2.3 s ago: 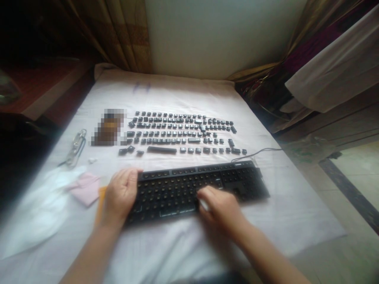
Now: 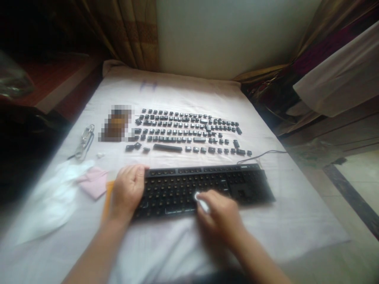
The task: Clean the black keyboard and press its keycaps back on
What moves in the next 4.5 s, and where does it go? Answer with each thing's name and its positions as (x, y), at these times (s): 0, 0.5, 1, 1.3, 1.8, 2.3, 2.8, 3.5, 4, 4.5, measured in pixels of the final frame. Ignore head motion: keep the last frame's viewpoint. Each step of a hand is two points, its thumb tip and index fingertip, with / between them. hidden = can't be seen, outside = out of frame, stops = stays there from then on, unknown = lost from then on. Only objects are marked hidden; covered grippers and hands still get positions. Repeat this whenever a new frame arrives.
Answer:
small white cleaning wipe: (201, 202) (197, 198) (180, 197) (179, 204) (202, 206) (204, 203) (193, 208) (184, 180) (186, 186) (189, 193)
right hand: (202, 202)/(197, 199) (201, 200)/(195, 198) (184, 202)/(184, 209) (185, 208)/(185, 214) (206, 209)/(200, 208) (205, 205)/(199, 204) (198, 211)/(194, 214) (187, 181)/(184, 182) (190, 189)/(186, 186) (192, 195)/(187, 193)

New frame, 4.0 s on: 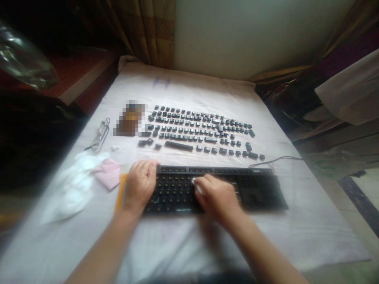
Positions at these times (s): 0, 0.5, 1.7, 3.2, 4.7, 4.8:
small white cleaning wipe: (196, 185) (199, 192) (193, 192) (231, 190) (136, 175) (127, 180)
left hand: (154, 164)/(159, 166) (155, 163)/(159, 167) (155, 164)/(159, 167) (177, 199)/(181, 177) (123, 154)/(133, 157) (120, 155)/(127, 156)
right hand: (199, 188)/(195, 185) (202, 195)/(197, 192) (194, 193)/(191, 193) (233, 189)/(223, 189) (208, 158)/(203, 149) (221, 150)/(216, 141)

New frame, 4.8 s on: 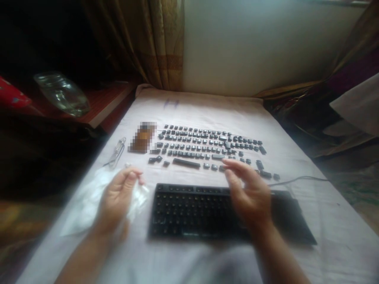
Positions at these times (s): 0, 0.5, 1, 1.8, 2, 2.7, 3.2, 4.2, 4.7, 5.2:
small white cleaning wipe: (137, 197) (150, 197) (160, 196) (165, 202) (163, 203) (157, 208) (154, 213) hidden hidden hidden
left hand: (133, 174)/(139, 173) (149, 199)/(151, 195) (157, 196)/(159, 197) (162, 203)/(165, 206) (160, 209)/(164, 211) (155, 212)/(158, 213) (152, 214)/(154, 217) (146, 232)/(149, 238) (152, 222)/(155, 224) (153, 226)/(155, 223)
right hand: (227, 171)/(222, 162) (276, 177)/(273, 175) (269, 181)/(266, 178) (265, 181)/(262, 180) stops

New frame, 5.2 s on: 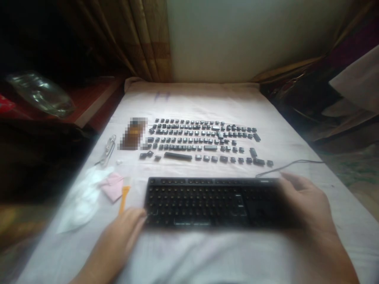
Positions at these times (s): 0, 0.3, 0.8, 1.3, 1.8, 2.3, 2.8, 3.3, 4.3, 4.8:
small white cleaning wipe: hidden hidden hidden hidden (157, 200) (158, 202) (159, 205) (159, 208) (193, 185) (164, 192)
left hand: (143, 220)/(146, 217) (142, 218)/(147, 214) (146, 208)/(149, 208) (144, 218)/(146, 222) (152, 200)/(159, 201) (155, 211)/(159, 216) (157, 218)/(161, 224) (153, 209)/(155, 209) (134, 169)/(135, 164) (148, 182)/(154, 177)
right hand: (281, 178)/(280, 176) (275, 178)/(276, 176) (271, 174)/(272, 172) (261, 175)/(261, 172) (261, 175)/(260, 172) (260, 176)/(258, 173) (260, 176)/(258, 173) (260, 177)/(258, 172) (199, 180)/(192, 174) (161, 205)/(157, 205)

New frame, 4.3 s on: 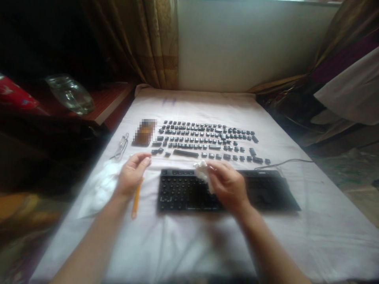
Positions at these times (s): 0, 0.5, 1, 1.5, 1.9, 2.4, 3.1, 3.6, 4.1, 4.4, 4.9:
small white cleaning wipe: (204, 174) (176, 183) (191, 180) (221, 166) (203, 171) (202, 185) (225, 192) (231, 203) (206, 201) (195, 196) (198, 195)
left hand: (152, 160)/(150, 157) (161, 174)/(166, 171) (161, 173)/(166, 170) (160, 173)/(164, 170) (159, 174)/(164, 169) (158, 174)/(164, 170) (156, 172)/(161, 166) (147, 179)/(153, 174) (203, 191)/(199, 189) (197, 185)/(188, 189) (194, 187)/(193, 195)
right hand: (210, 170)/(202, 165) (173, 195)/(168, 195) (198, 186)/(191, 189) (230, 167)/(228, 164) (209, 177)/(202, 173) (205, 188)/(201, 191) (229, 187)/(222, 183) (234, 188)/(228, 187) (208, 187)/(206, 188) (201, 191)/(199, 186) (206, 183)/(200, 183)

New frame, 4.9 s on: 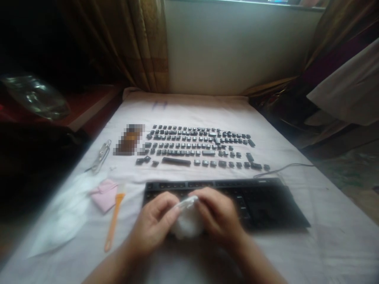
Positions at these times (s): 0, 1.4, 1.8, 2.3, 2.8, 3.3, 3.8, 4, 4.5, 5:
small white cleaning wipe: (188, 217) (193, 229) (188, 228) (181, 221) (185, 219) (180, 214) (191, 195) (176, 195) (175, 198) (169, 199)
left hand: (182, 207)/(181, 215) (181, 212)/(179, 209) (181, 212)/(179, 217) (182, 209)/(181, 214) (181, 207)/(180, 213) (180, 209)/(176, 214) (146, 177)/(148, 174) (147, 178)/(152, 175) stops
right hand: (198, 200)/(189, 201) (212, 214)/(195, 204) (198, 209)/(195, 216) (187, 221)/(183, 220) (189, 211)/(189, 215) (183, 220)/(179, 216) (204, 194)/(194, 193) (185, 195)/(178, 197) (184, 197)/(178, 201) (178, 199)/(174, 203)

